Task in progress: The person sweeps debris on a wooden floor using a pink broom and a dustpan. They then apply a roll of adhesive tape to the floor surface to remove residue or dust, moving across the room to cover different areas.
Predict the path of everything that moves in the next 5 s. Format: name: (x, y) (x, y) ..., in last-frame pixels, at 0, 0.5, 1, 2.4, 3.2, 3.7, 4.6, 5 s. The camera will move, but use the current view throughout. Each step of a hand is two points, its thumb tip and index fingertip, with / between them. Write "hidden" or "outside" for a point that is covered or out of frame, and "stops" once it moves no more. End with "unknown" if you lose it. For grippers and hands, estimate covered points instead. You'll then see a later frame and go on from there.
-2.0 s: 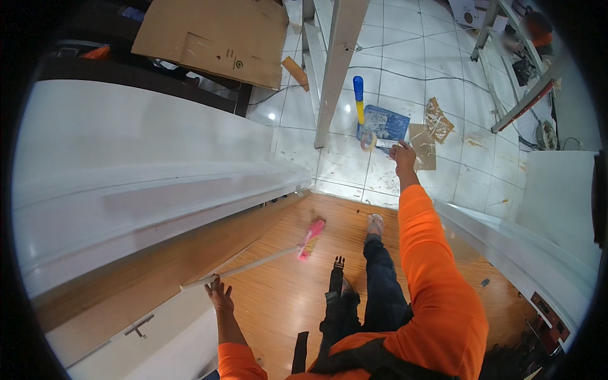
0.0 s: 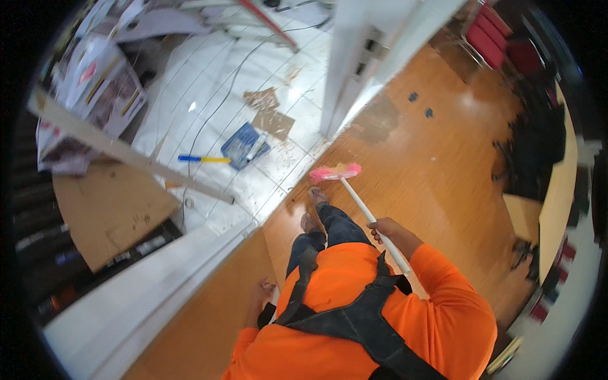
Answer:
pink broom with white handle: (359, 202) (428, 223) (468, 196) (438, 190) (466, 113) (485, 122) (504, 113) (499, 147)
left hand: (270, 282)/(268, 279) (263, 229)/(256, 221) (303, 232)/(292, 224) (347, 195)/(332, 189) (386, 115)/(372, 117) (426, 102)/(416, 101) (478, 221)/(467, 227) (463, 248)/(452, 250)
right hand: (367, 225)/(369, 226) (415, 263)/(415, 264) (458, 214)/(459, 213) (449, 226)/(450, 222) (471, 131)/(473, 130) (502, 152)/(501, 150) (509, 128)/(508, 127) (507, 163)/(505, 163)

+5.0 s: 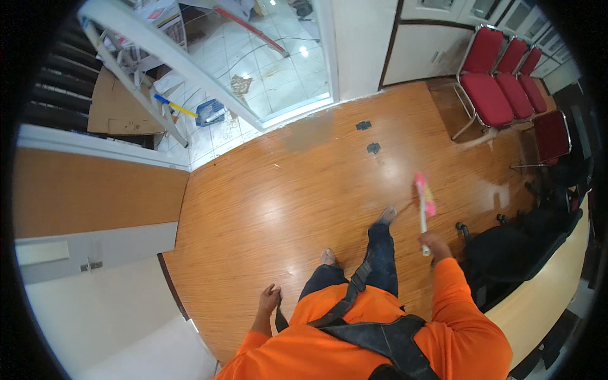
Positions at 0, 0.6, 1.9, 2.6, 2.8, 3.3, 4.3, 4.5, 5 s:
pink broom with white handle: (423, 214) (380, 198) (433, 147) (435, 132) (438, 123) (349, 166) (368, 119) (339, 132) (237, 159)
left hand: (278, 286)/(273, 283) (281, 326)/(276, 325) (293, 238)/(281, 238) (358, 247)/(341, 254) (375, 285)/(362, 291) (340, 313)/(329, 315) (290, 336)/(287, 338) (242, 312)/(241, 315) (199, 276)/(199, 278)
right hand: (420, 239)/(422, 238) (411, 237)/(411, 229) (437, 180)/(436, 176) (448, 142)/(448, 146) (441, 141)/(442, 145) (351, 188)/(352, 189) (375, 139)/(376, 141) (338, 156)/(342, 156) (247, 178)/(254, 172)

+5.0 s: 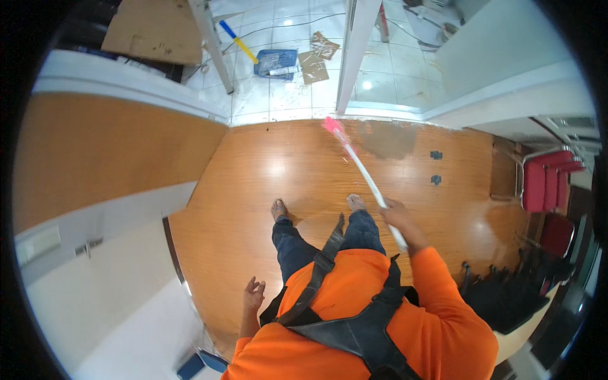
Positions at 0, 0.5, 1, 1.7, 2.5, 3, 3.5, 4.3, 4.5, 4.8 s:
pink broom with white handle: (365, 175) (323, 186) (335, 266) (319, 235) (266, 124) (274, 119) (254, 102) (291, 80) (291, 89) (301, 84)
blue dustpan with yellow and blue handle: (273, 64) (273, 64) (273, 64) (273, 64) (273, 64) (273, 64) (270, 58) (260, 62) (261, 66) (259, 71)
white sealant tube: (282, 71) (282, 71) (282, 71) (282, 71) (282, 71) (282, 71) (282, 71) (272, 51) (275, 55) (275, 56)
left hand: (263, 282)/(254, 277) (174, 244)/(170, 239) (165, 237)/(164, 230) (177, 222)/(175, 212) (201, 83)/(203, 88) (233, 38)/(219, 44) (239, 26)/(236, 27) (233, 37)/(229, 39) (232, 43)/(229, 44) (226, 54)/(224, 53)
right hand: (379, 210)/(380, 200) (303, 203)/(307, 203) (305, 291)/(320, 288) (296, 245)/(298, 244) (277, 180)/(288, 180) (305, 148)/(313, 145) (284, 122)/(288, 123) (316, 97)/(325, 96) (317, 105)/(327, 104) (321, 112)/(330, 111)

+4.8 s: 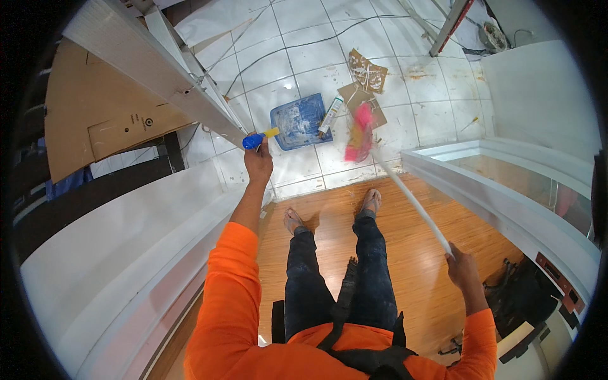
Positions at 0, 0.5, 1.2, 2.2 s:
pink broom with white handle: (401, 187) (407, 181) (413, 87) (419, 127)
blue dustpan with yellow and blue handle: (295, 123) (299, 133) (312, 130) (303, 136)
left hand: (265, 139)/(258, 134) (271, 149)/(263, 143) (285, 143)/(278, 137) (272, 167)/(264, 165)
right hand: (447, 255)/(450, 242) (446, 256)/(451, 245) (435, 123)/(437, 115) (403, 174)/(413, 166)

